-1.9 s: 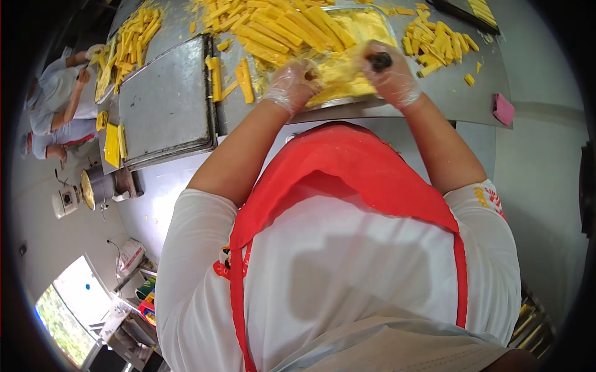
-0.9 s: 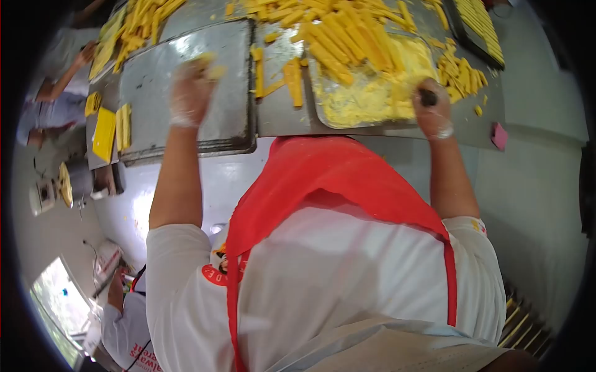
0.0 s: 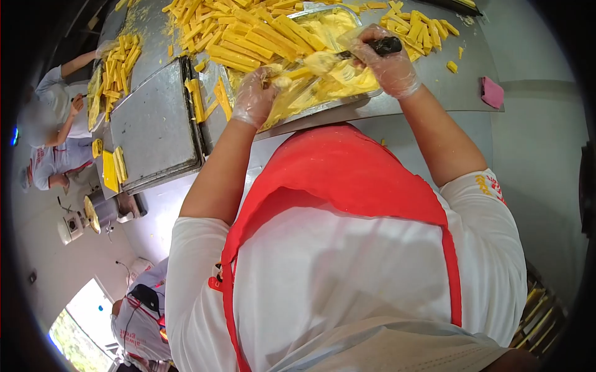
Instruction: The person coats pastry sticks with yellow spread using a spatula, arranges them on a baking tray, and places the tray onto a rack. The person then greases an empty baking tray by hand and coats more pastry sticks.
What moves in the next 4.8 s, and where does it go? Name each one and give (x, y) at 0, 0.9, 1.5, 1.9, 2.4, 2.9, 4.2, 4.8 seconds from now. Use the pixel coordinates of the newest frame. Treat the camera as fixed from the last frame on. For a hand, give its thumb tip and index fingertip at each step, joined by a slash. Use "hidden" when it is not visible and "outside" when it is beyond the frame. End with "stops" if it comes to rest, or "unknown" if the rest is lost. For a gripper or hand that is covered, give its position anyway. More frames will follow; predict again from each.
yellow pastry stick: (296, 73) (305, 71) (306, 72) (278, 82) (123, 160) stops
yellow pastry stick: hidden hidden hidden hidden hidden hidden (130, 105) (147, 92)
left hand: (275, 85)/(268, 71) (286, 89)/(276, 75) (284, 89)/(277, 77) (244, 103)/(240, 92) (125, 174)/(119, 179) (126, 163)/(121, 167) (132, 116)/(127, 108) (148, 106)/(144, 93)
right hand: (350, 50)/(356, 52) (354, 52)/(354, 48) (339, 54)/(346, 54) (353, 54)/(356, 55) (347, 51)/(350, 53) (340, 56)/(343, 57) stops

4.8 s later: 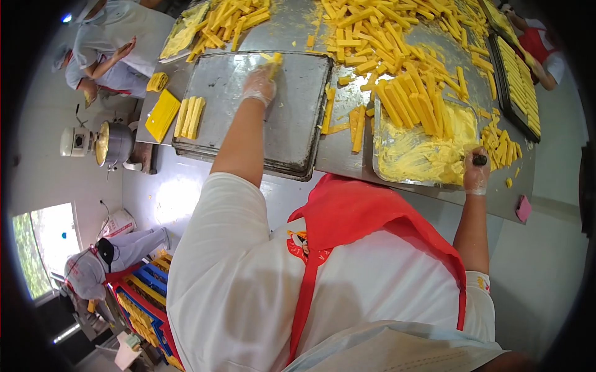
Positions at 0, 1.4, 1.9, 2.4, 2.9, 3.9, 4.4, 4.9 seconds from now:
black-handled spatula: (474, 159) (487, 155) (480, 159) (479, 166) (474, 159) (499, 242) (480, 193) (482, 170)
yellow pastry stick: (275, 65) (430, 156) (436, 163) (401, 125) (204, 116) stops
yellow pastry stick: hidden hidden hidden hidden hidden hidden (409, 133) (430, 164)
left hand: (268, 79)/(269, 63) (419, 163)/(420, 152) (423, 171)/(429, 166) (375, 143)/(370, 134) (203, 132)/(194, 130) (370, 78)/(370, 69) (394, 129)/(403, 120) (425, 167)/(427, 150)
right hand: (470, 154)/(472, 156) (480, 151)/(482, 153) (475, 156)/(477, 156) (474, 160)/(476, 163) (468, 155)/(471, 156) (496, 235)/(499, 238) (479, 187)/(483, 186) (475, 166)/(479, 165)

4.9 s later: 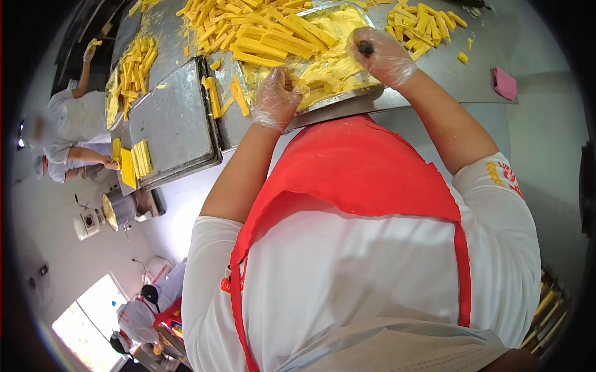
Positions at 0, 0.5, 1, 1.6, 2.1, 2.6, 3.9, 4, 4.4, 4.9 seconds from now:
black-handled spatula: (360, 51) (350, 57) (362, 51) (360, 43) (318, 51) (361, 31) (374, 31) (366, 39) (380, 47) (361, 42)
yellow pastry stick: (315, 84) (333, 89) (313, 81) (148, 152) stops
yellow pastry stick: (258, 60) (258, 60) (258, 60) (258, 60) (258, 60) (263, 66) (329, 73) (329, 67) (263, 75) (151, 150)
left hand: (294, 91)/(288, 74) (310, 96)/(313, 91) (285, 92)/(278, 85) (145, 168)/(144, 170) (206, 76)/(206, 64) (232, 62)/(243, 51) (308, 90)/(315, 84) (308, 85)/(311, 76) (242, 100)/(236, 92) (154, 165)/(149, 165)
right hand: (345, 52)/(353, 48) (349, 48)/(354, 46) (352, 50)/(358, 49) (349, 43)/(353, 44) (313, 50)/(318, 47) (356, 32)/(360, 28) (359, 33)/(366, 34) (358, 35)/(366, 36) (368, 46)/(373, 46) (351, 43)/(353, 41)

